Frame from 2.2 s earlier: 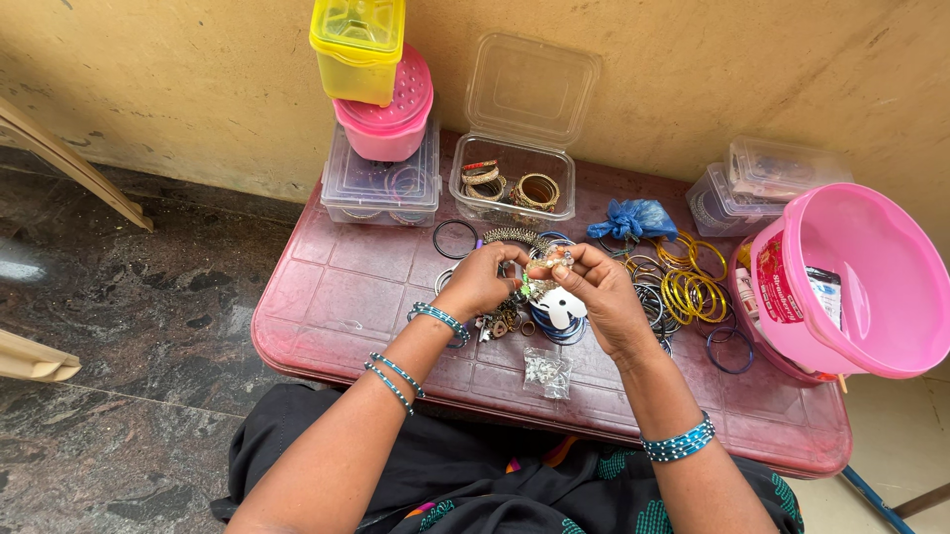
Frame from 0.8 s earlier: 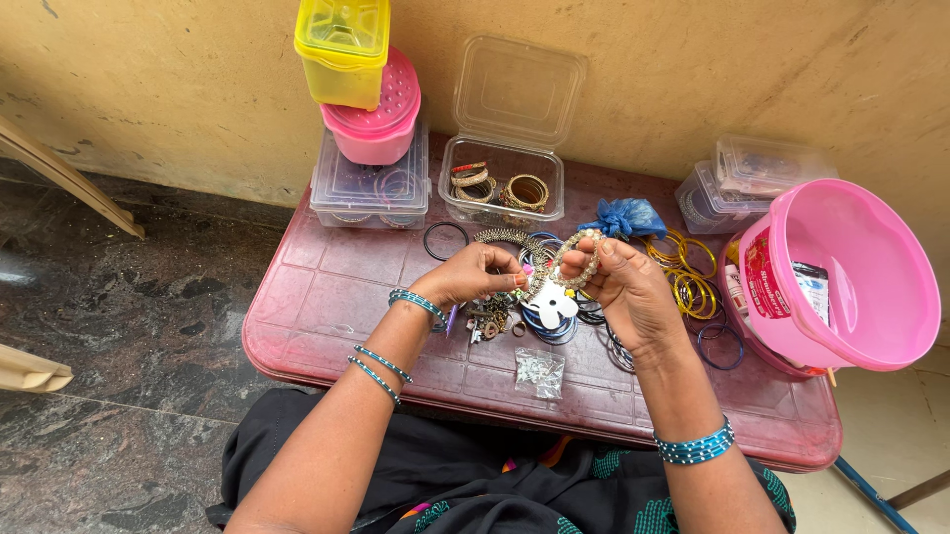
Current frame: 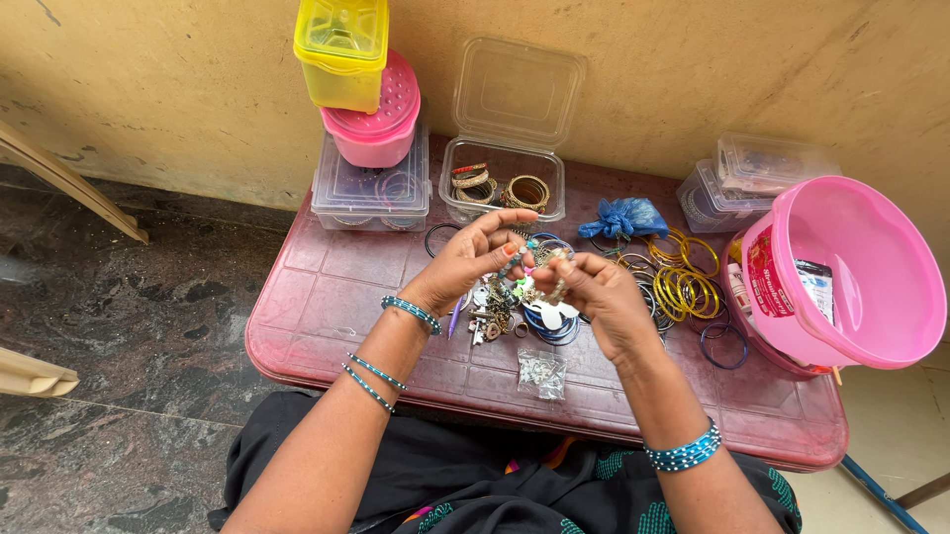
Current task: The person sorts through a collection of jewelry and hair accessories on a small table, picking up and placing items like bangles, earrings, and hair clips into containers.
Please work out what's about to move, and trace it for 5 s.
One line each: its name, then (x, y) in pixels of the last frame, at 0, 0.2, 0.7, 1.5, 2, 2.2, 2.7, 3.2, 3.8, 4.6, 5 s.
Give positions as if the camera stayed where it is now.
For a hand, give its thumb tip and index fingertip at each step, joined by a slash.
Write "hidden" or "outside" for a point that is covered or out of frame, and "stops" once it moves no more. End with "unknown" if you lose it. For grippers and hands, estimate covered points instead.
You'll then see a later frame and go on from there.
turquoise and white beaded bracelet: (543, 268) (545, 271) (560, 266) (565, 267) (569, 267) (569, 268) (572, 267) (579, 262) (568, 265) (551, 275) (537, 277)
left hand: (519, 250)/(534, 216) (530, 261)/(545, 220) (546, 294)/(571, 247) (529, 284)/(539, 278) (535, 298)/(539, 295) (531, 293)/(537, 286) (539, 299)/(544, 298) (534, 297)/(535, 295) (528, 288)/(525, 295) (553, 289)/(540, 277) (536, 280)/(530, 273)
right hand: (565, 261)/(553, 263) (555, 267)/(545, 270) (564, 263)/(565, 256) (589, 260)/(584, 246) (597, 256)/(587, 242) (597, 256)/(587, 242) (600, 256)/(590, 241) (608, 254)/(596, 238) (601, 257)/(588, 242) (575, 264)/(556, 260) (546, 283)/(543, 267)

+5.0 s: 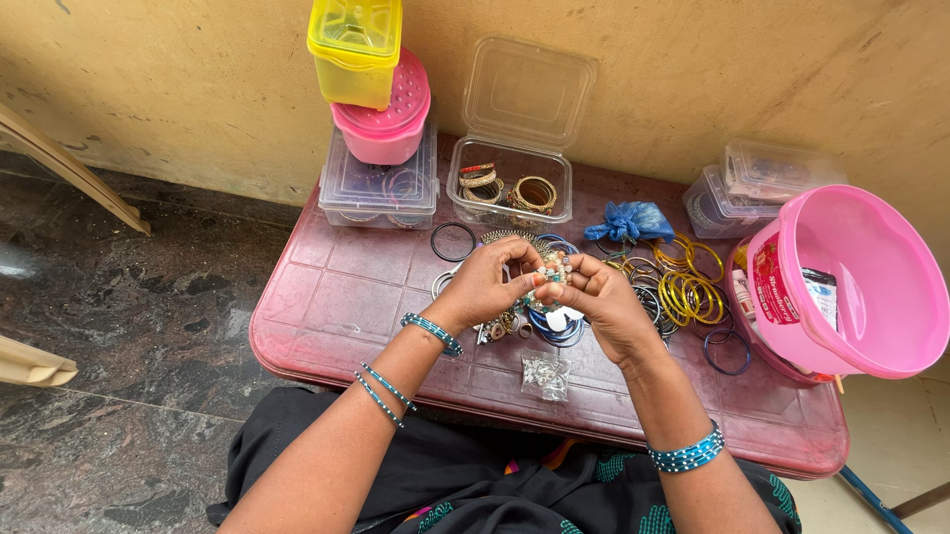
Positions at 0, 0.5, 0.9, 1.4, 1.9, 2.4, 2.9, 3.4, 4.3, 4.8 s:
turquoise and white beaded bracelet: (545, 279) (544, 285) (547, 282) (546, 282) (545, 282) (542, 284) (558, 260) (540, 116) (478, 189) (472, 191)
left hand: (544, 282)/(538, 275) (537, 286)/(535, 269) (541, 295)/(557, 257) (539, 280)/(548, 248) (536, 280)/(548, 249) (539, 286)/(554, 258) (455, 216)/(452, 182) (448, 205)/(437, 180) (440, 198)/(431, 175) (438, 196)/(429, 174)
right hand: (554, 285)/(551, 269) (542, 297)/(545, 284) (545, 299)/(554, 290) (560, 289)/(555, 279) (557, 293)/(551, 290) (554, 293)/(547, 293) (577, 257)/(568, 258) (567, 105)/(559, 101) (477, 181)/(480, 188) (493, 179)/(482, 173)

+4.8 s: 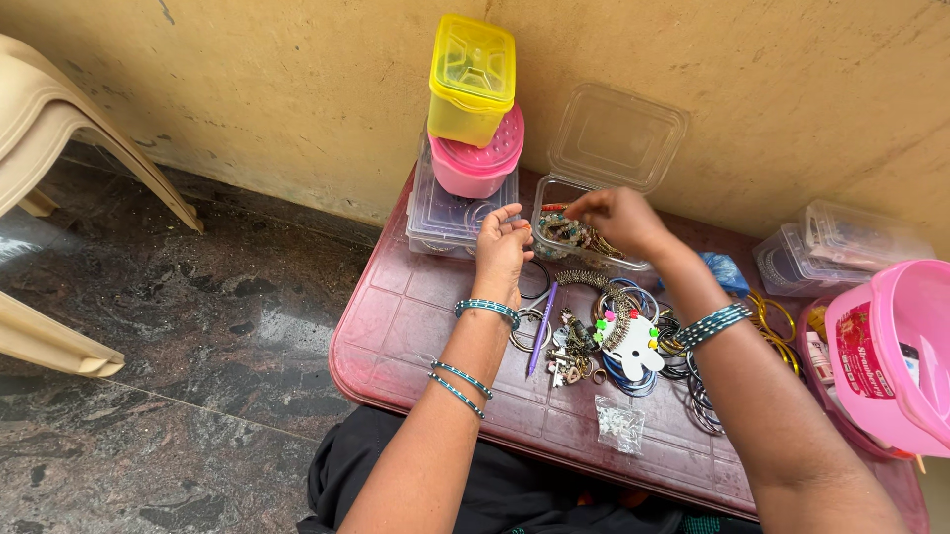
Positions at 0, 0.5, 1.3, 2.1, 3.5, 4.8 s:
spiky metal necklace: (604, 285) (604, 285) (604, 285) (618, 280) (673, 325) (626, 248)
left hand: (529, 232)/(519, 208) (531, 232)/(524, 209) (585, 272)/(589, 262) (572, 257)/(575, 246) (646, 303)/(646, 314) (601, 269)/(601, 235)
right hand: (583, 219)/(571, 212) (613, 242)/(600, 232) (664, 330)/(663, 317) (624, 296)/(637, 297) (669, 319)/(671, 280) (595, 341)/(576, 331)

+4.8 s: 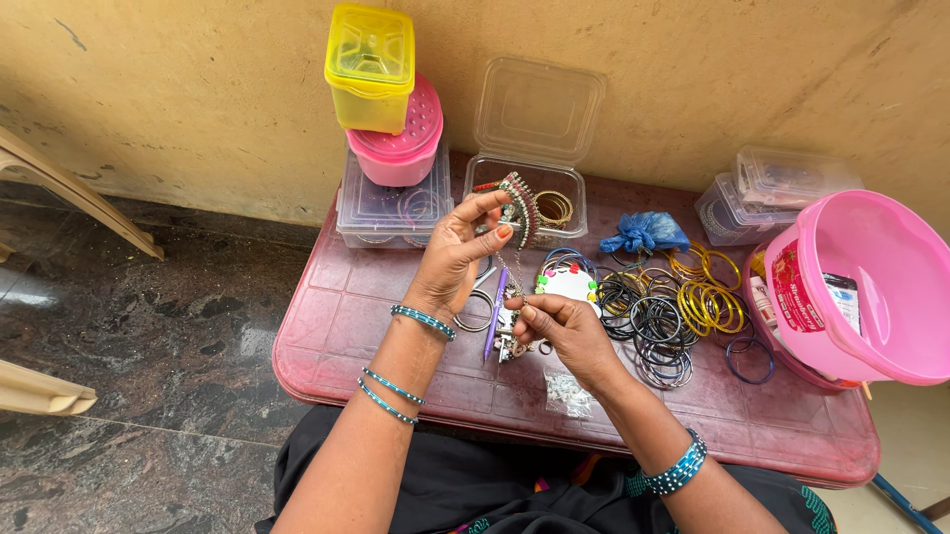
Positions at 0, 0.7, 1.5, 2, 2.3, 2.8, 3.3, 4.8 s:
spiky metal necklace: (520, 211) (520, 223) (577, 282) (564, 279) (580, 249) (522, 162) (524, 176) (552, 175)
left hand: (509, 237)/(508, 204) (513, 225)/(504, 194) (578, 295)/(570, 259) (569, 291)/(554, 255) (559, 277)/(547, 234) (491, 226)/(472, 200) stops
right hand: (526, 311)/(509, 305) (529, 314)/(514, 311) (586, 284)/(588, 280) (584, 272)/(574, 281) (586, 259)/(586, 253) (539, 166)/(540, 160) (536, 173)/(532, 163) (564, 178)/(572, 162)

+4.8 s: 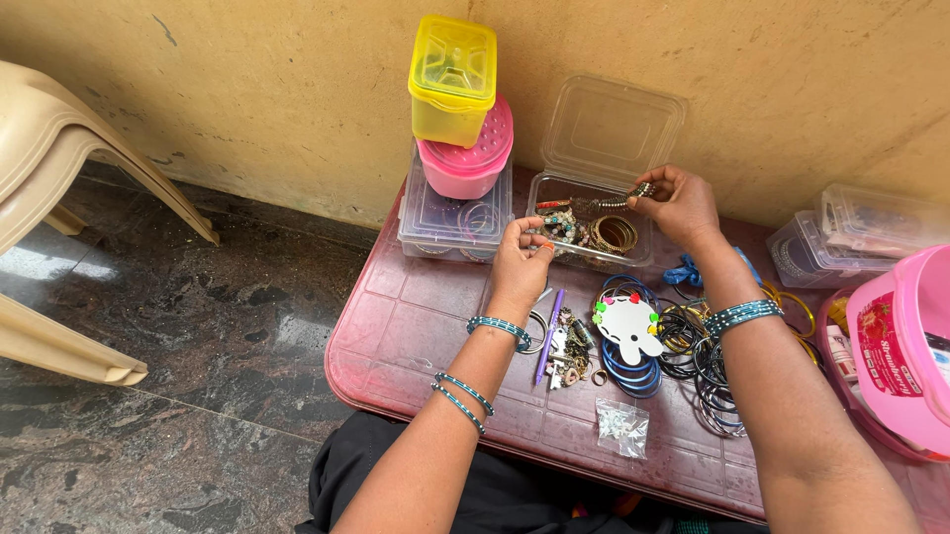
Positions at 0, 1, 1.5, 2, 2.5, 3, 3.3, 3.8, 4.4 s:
spiky metal necklace: (619, 200) (604, 216) (614, 220) stops
left hand: (552, 247)/(542, 222) (551, 247)/(541, 223) (546, 244)/(538, 219) (550, 254)/(554, 247) (582, 282)/(583, 277) (609, 294)/(610, 286) (615, 300)/(618, 290) (622, 308)/(624, 298) (615, 300)/(618, 288)
right hand: (631, 204)/(641, 188) (621, 213)/(616, 208) (665, 253)/(659, 241) (663, 356)/(674, 349) (651, 337)/(654, 350) (669, 327)/(667, 333) (668, 330)/(666, 306) (664, 335)/(667, 314) (660, 335)/(656, 330)

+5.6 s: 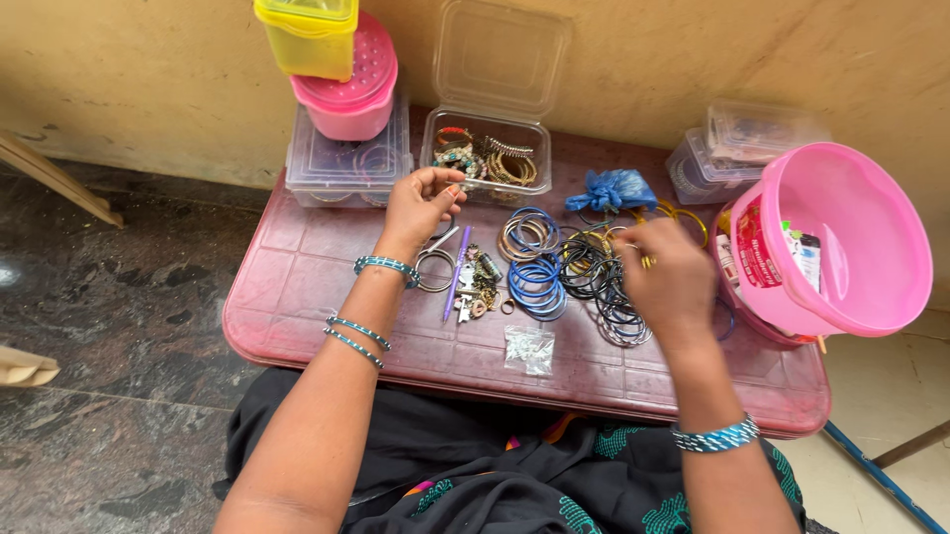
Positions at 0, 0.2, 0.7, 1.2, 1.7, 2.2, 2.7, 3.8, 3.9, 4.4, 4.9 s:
left hand: (456, 187)/(462, 179) (456, 190)/(461, 180) (458, 193)/(464, 184) (459, 193)/(465, 184) (452, 189)/(457, 181) (448, 189)/(453, 181) (457, 226)/(453, 226) (457, 233)/(451, 229) (456, 229)/(452, 227) (460, 237)/(462, 233) (464, 240)/(466, 235)
right hand: (619, 243)/(627, 239) (563, 251)/(564, 244) (532, 258)/(535, 243) (520, 262)/(530, 246) (536, 246)/(547, 232) (485, 303)/(484, 291) (468, 321)/(467, 287) (497, 290)/(498, 263) (501, 285)/(503, 258) (494, 289)/(486, 271) (510, 261)/(513, 255)

